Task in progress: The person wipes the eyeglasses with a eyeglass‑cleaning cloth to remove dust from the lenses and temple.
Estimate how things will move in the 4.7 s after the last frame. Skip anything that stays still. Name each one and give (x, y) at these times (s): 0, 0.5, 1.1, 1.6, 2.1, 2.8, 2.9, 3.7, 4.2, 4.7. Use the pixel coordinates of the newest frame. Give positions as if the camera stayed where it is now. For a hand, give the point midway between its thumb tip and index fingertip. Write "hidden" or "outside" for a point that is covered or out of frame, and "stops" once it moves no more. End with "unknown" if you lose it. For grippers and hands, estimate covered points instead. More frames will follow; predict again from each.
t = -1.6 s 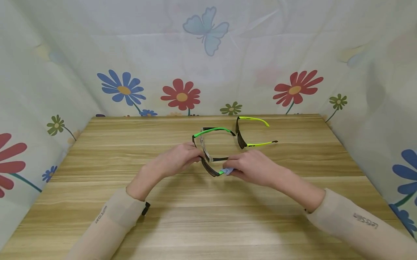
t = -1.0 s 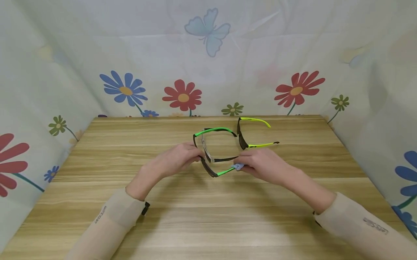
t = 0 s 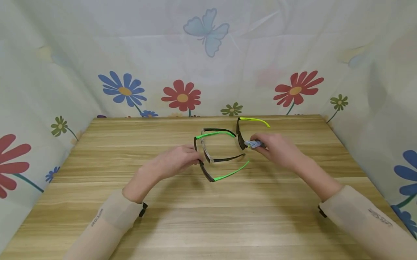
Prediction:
sunglasses with green temples: (203, 159) (208, 164) (217, 173) (221, 177) (221, 176) (217, 173) (217, 171) (210, 164) (214, 167) (221, 175)
light blue cleaning cloth: (253, 144) (243, 141) (231, 144) (225, 148) (224, 149) (233, 145) (235, 143) (253, 139) (239, 137) (226, 146)
left hand: (206, 163) (210, 167) (218, 173) (222, 174) (220, 174) (218, 171) (217, 170) (212, 164) (215, 167) (220, 173)
right hand: (254, 146) (243, 143) (232, 146) (225, 149) (226, 150) (235, 146) (236, 145) (253, 141) (240, 139) (228, 147)

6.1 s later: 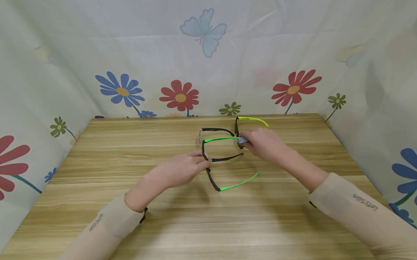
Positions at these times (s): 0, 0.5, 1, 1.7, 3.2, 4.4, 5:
sunglasses with green temples: (208, 167) (191, 154) (174, 151) (158, 148) (164, 147) (173, 137) (171, 135)
light blue cleaning cloth: (242, 140) (254, 136) (259, 137) (262, 136) (258, 141) (257, 141) (255, 143)
left hand: (210, 166) (192, 158) (177, 156) (160, 151) (168, 147) (176, 136) (173, 139)
right hand: (244, 144) (253, 139) (258, 140) (260, 140) (256, 143) stops

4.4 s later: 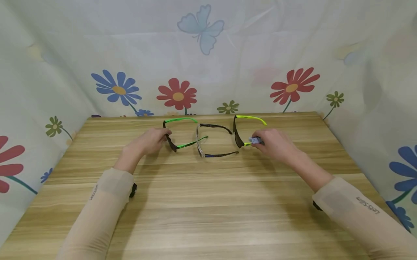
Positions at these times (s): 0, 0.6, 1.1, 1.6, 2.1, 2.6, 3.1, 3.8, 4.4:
sunglasses with yellow temples: (236, 132) (236, 132) (236, 132) (237, 133) (238, 131) (238, 129) (232, 129) (214, 147) (212, 157)
light blue cleaning cloth: (255, 140) (253, 142) (251, 144) (249, 144) (254, 141) (255, 141) (254, 140) (243, 154) (240, 158)
left hand: (174, 135) (170, 138) (175, 148) (178, 152) (180, 152) (182, 152) (183, 149) (193, 135) (197, 144)
right hand: (254, 143) (252, 144) (251, 145) (251, 145) (253, 142) (256, 141) (253, 141) (242, 156) (239, 159)

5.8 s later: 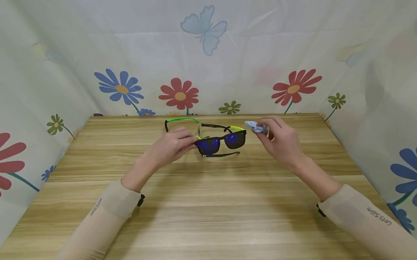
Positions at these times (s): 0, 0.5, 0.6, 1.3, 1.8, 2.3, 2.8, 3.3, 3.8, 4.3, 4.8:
light blue cleaning cloth: (255, 128) (246, 131) (243, 133) (221, 146) (216, 146) (212, 146) (221, 139) (221, 137) (216, 142) (219, 140) (229, 134)
right hand: (259, 129) (250, 133) (247, 135) (227, 149) (219, 149) (214, 148) (222, 139) (223, 138) (215, 143) (218, 140) (229, 134)

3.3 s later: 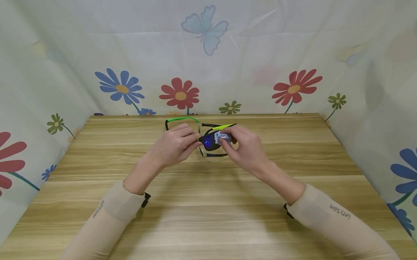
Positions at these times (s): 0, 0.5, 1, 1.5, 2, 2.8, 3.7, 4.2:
light blue cleaning cloth: (222, 137) (216, 142) (219, 139) (229, 134) (236, 132) stops
right hand: (223, 137) (216, 142) (219, 140) (229, 134) (237, 131) stops

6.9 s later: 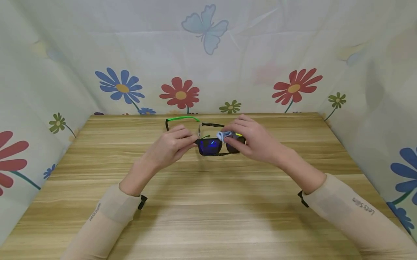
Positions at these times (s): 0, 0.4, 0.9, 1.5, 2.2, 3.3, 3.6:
light blue cleaning cloth: (225, 136) (227, 139) (227, 144) (225, 145) (226, 148) (221, 147) (219, 144)
right hand: (226, 137) (226, 142) (225, 147) (224, 147) (226, 148) (223, 148) (222, 145)

